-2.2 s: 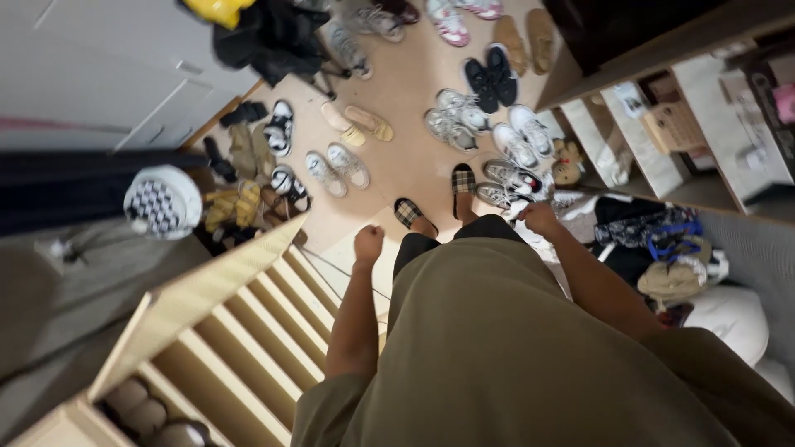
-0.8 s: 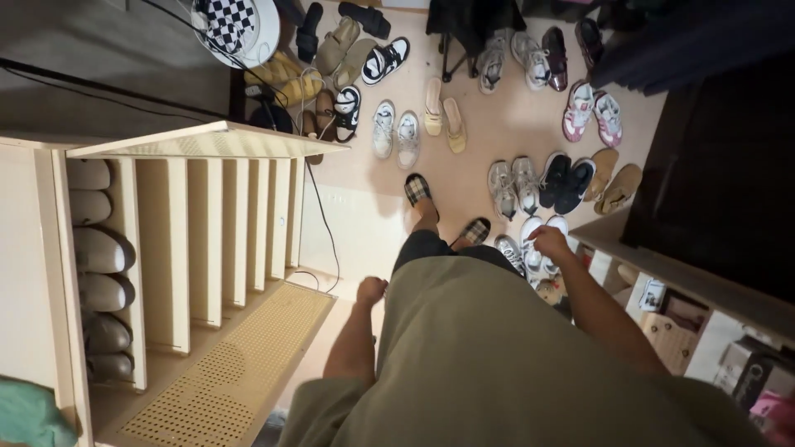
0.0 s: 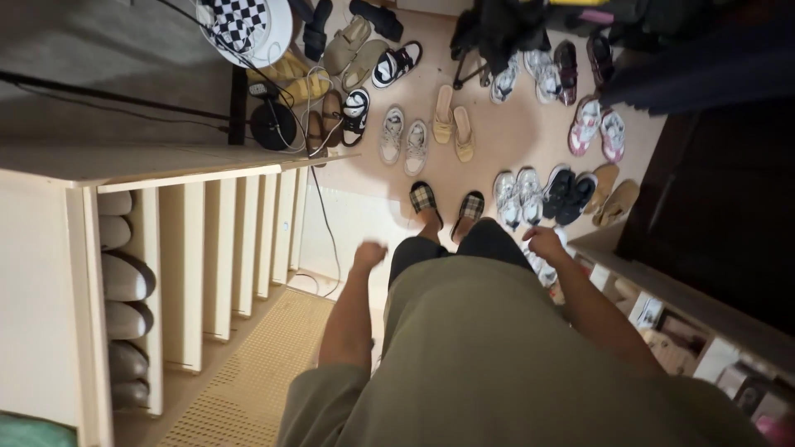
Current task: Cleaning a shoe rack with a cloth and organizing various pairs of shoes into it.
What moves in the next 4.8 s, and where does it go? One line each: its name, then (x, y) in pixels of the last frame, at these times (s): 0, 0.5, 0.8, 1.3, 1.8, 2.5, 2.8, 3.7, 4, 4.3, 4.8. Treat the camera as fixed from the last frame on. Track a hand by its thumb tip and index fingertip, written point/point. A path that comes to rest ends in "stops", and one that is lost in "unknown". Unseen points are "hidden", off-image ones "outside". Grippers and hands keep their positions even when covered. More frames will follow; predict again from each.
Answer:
pair of white sneakers: (404, 140) (404, 140) (404, 140) (443, 146) (445, 146) (246, 282) (183, 418) outside outside outside (133, 416)
left hand: (390, 245)/(385, 253) (418, 250)/(417, 250) (441, 187)/(437, 176) (444, 176)/(441, 172) (446, 182)/(447, 181) (357, 232)/(346, 225) (303, 308)/(292, 303) (160, 384)/(158, 382) (151, 375)/(149, 377) (146, 383)/(138, 383) (199, 385)/(204, 380)
right hand: (531, 244)/(523, 239) (503, 200)/(502, 203) (482, 175)/(483, 175) (477, 182)/(476, 178) (493, 201)/(493, 201) (371, 213)/(376, 191) (313, 281)/(312, 259) (223, 351)/(243, 337) (209, 351)/(234, 342) (198, 360)/(225, 366) (194, 344)/(221, 346)

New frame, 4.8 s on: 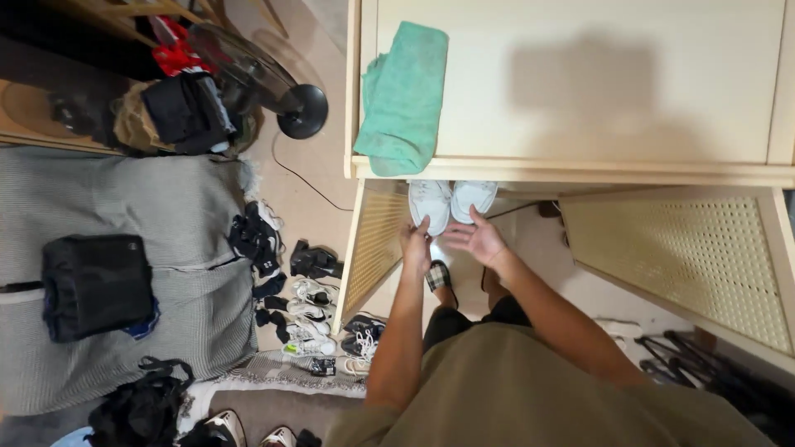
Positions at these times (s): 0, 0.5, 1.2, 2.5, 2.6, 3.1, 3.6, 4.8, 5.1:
pair of white sneakers: (450, 202) (447, 177) (438, 162) (438, 148) (438, 148) (438, 148) (444, 133) (429, 128) (429, 128)
left hand: (425, 215)/(415, 206) (417, 165)/(411, 156) (426, 163)/(414, 151) (420, 266)/(426, 270) (417, 267)/(424, 270) (419, 258)/(426, 258) (430, 119)/(420, 103) (439, 174)/(443, 158) (469, 291)/(455, 295)
right hand: (475, 203)/(454, 216) (473, 167)/(477, 158) (447, 161)/(458, 145) (418, 180)/(415, 171) (425, 180)/(423, 168) (422, 205)/(429, 197) (450, 137)/(465, 105) (524, 225)/(524, 231) (588, 316)/(584, 329)

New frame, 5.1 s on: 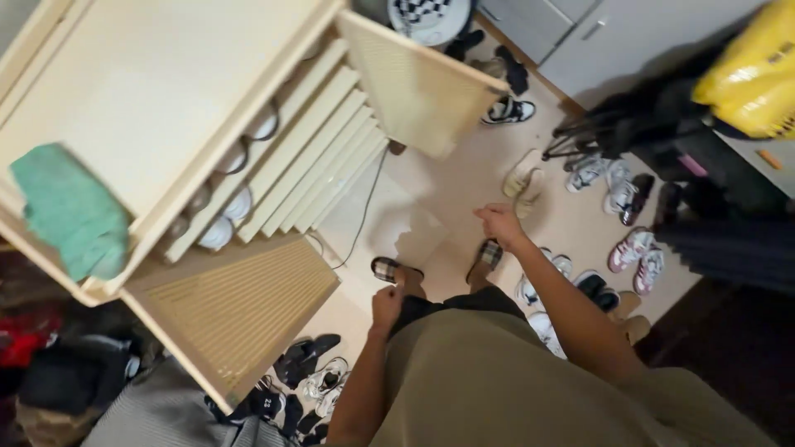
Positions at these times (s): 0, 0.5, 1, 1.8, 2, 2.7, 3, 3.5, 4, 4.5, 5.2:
black and white sneaker: hidden (460, 132) (460, 132) (460, 132) (460, 132) (496, 202) (521, 210) (574, 236) (475, 272) (386, 247) (341, 158)
black and white sneaker: (508, 112) (508, 112) (508, 112) (508, 112) (508, 112) (539, 183) (557, 195) (615, 208) (510, 245) (435, 253) (371, 215)
left hand: (401, 283)/(399, 295) (466, 234)/(466, 228) (520, 239)/(518, 239) (510, 166)/(499, 160) (511, 172)/(492, 163) (513, 227)/(506, 226) (539, 221)/(528, 213) (603, 237)/(605, 211) (528, 286)/(509, 257) (432, 290)/(429, 261) (339, 214)/(354, 208)
right hand: (477, 209)/(485, 220) (598, 223)/(592, 223) (621, 212)/(612, 207) (538, 176)/(537, 171) (519, 175)/(520, 154) (543, 220)/(540, 215) (554, 220)/(553, 209) (614, 237)/(598, 219) (528, 274)/(510, 256) (445, 208)/(435, 199) (366, 190)/(358, 183)

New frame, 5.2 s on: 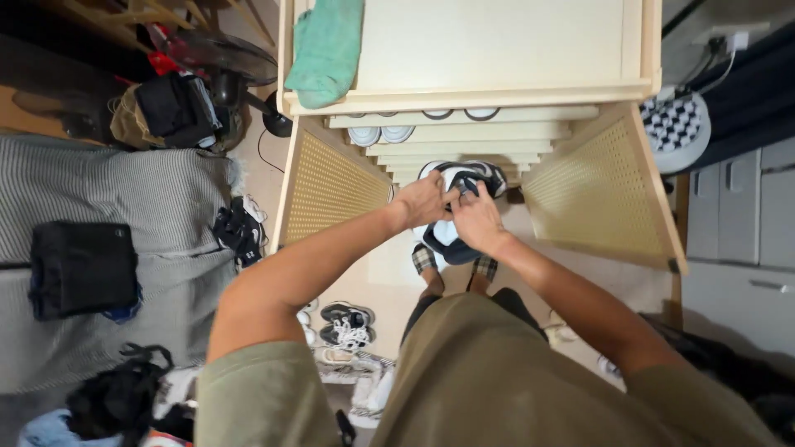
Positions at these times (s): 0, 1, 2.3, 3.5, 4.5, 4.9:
black and white sneaker: (466, 176) (469, 135) (465, 152) (467, 134) hidden hidden
black and white sneaker: (447, 233) (439, 164) (436, 144) (436, 131) hidden hidden
left hand: (432, 213)/(442, 218) (444, 188)/(434, 181) (453, 169)/(431, 130) (442, 159)/(435, 109) (426, 132)/(425, 118) (404, 132)/(403, 118)
right hand: (460, 215)/(460, 205) (453, 154)/(463, 149) (467, 132)/(493, 116) (471, 113)/(479, 101) (459, 98)/(466, 88) (464, 106)/(470, 98)

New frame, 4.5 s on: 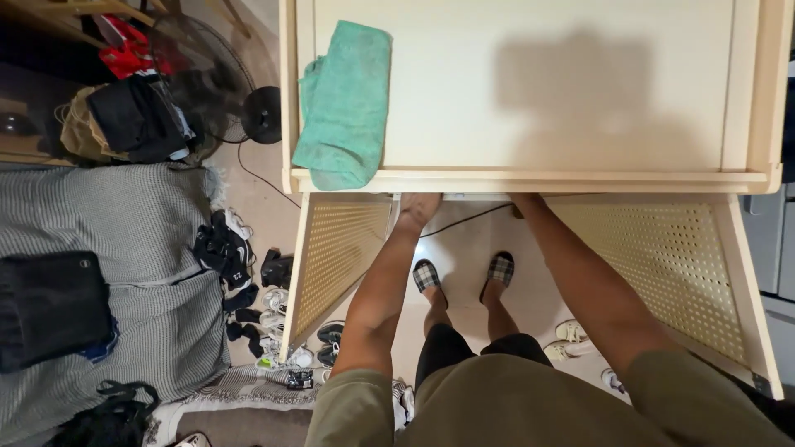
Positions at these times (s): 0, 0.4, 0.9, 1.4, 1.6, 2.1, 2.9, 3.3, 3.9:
left hand: (438, 179)/(437, 160) (414, 182)/(412, 164) (456, 170)/(449, 152) (453, 170)/(449, 150) (444, 174)/(442, 154) (439, 175)/(440, 160) (407, 304)/(409, 300) (509, 308)/(524, 307) (518, 376)/(517, 371)
right hand: (485, 152)/(491, 136) (484, 150)/(490, 137) (493, 155)/(497, 146) (481, 178)/(490, 158) (504, 154)/(497, 145) (478, 189)/(485, 170) (481, 398)/(485, 392) (482, 432)/(482, 433) outside

